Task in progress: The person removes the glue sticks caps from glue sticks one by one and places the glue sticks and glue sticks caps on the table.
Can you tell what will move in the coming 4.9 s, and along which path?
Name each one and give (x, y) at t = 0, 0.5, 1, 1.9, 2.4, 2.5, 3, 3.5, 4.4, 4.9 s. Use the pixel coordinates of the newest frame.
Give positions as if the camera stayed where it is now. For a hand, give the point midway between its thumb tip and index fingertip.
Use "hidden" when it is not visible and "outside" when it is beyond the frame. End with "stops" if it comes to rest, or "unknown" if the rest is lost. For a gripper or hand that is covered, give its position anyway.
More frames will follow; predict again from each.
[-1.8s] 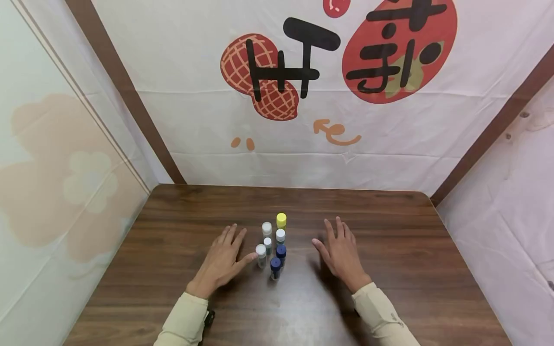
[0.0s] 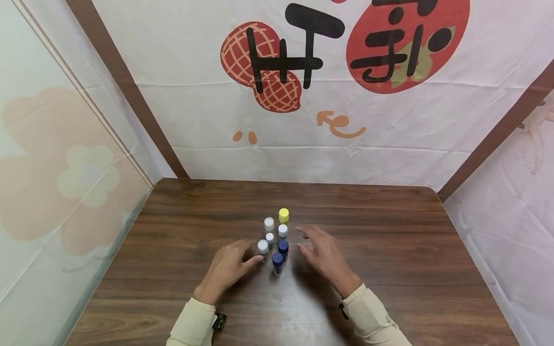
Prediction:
dark blue glue stick cap: (278, 259) (278, 259) (278, 259) (277, 258) (277, 260) (274, 261) (275, 262) (281, 262) (288, 264) (291, 267)
left hand: (248, 248) (246, 256) (253, 265) (265, 264) (262, 268) (261, 268) (261, 270) (264, 272) (272, 273) (274, 275)
right hand: (286, 237) (275, 243) (272, 244) (268, 249) (263, 258) (261, 259) (263, 260) (267, 261) (272, 266) (273, 271)

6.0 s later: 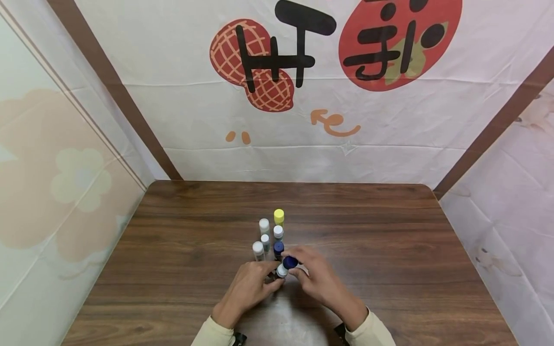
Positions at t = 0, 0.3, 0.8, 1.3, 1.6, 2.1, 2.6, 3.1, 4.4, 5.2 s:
dark blue glue stick cap: (290, 262) (298, 256) (307, 253) (305, 261) (307, 263) (304, 268) (302, 268) stops
right hand: (273, 263) (281, 256) (292, 254) (290, 262) (293, 264) (291, 268) (289, 268) (288, 269) (289, 269) (286, 257)

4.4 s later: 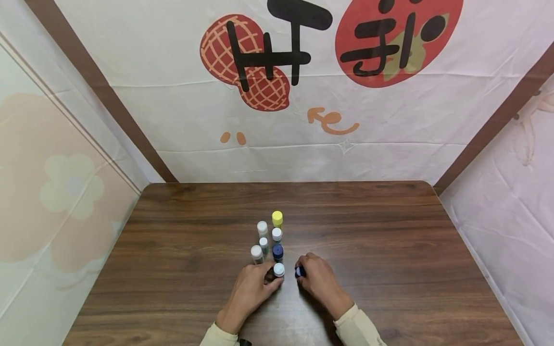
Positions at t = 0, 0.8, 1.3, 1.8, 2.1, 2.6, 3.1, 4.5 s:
left hand: (269, 276) (262, 273) (256, 269) (258, 263) (259, 259) (260, 257) (267, 251) (266, 247)
right hand: (288, 272) (285, 260) (277, 254) (266, 247) (262, 250) (265, 248) stops

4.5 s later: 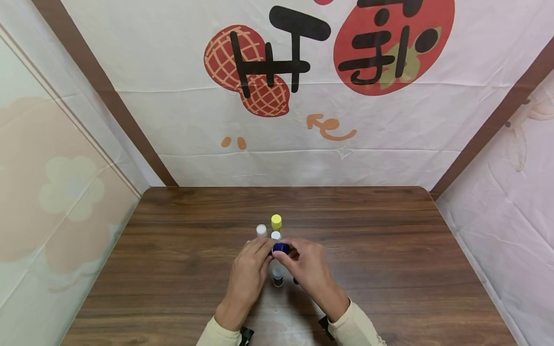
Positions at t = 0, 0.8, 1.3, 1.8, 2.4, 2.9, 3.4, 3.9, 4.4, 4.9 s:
dark glue stick with pale blue tip: (270, 255) (262, 247) (243, 243) (237, 246) (236, 250) (235, 252) stops
dark blue glue stick cap: (280, 249) (285, 245) (297, 239) (306, 242) (310, 251) (311, 255) stops
left hand: (265, 249) (251, 248) (236, 244) (233, 245) (231, 250) (230, 252) (229, 253) (231, 254) (230, 254) (230, 260)
right hand: (265, 247) (269, 246) (283, 236) (291, 241) (296, 252) (299, 256) stops

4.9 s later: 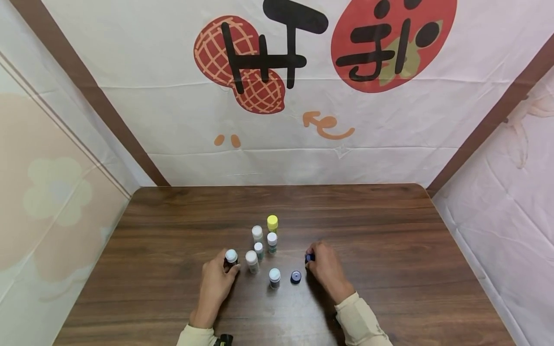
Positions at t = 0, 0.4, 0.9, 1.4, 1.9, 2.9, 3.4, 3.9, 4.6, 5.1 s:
clear glue stick cap: (251, 256) (251, 256) (251, 256) (251, 256) (251, 256) (251, 258) (255, 259) (274, 243) (309, 240) (317, 253)
left hand: (225, 263) (224, 263) (217, 256) (234, 266) (241, 272) (237, 269) (241, 266) stops
right hand: (298, 260) (298, 260) (295, 253) (262, 252) (241, 254) (239, 259) (239, 258) (258, 241) (292, 238) (302, 252)

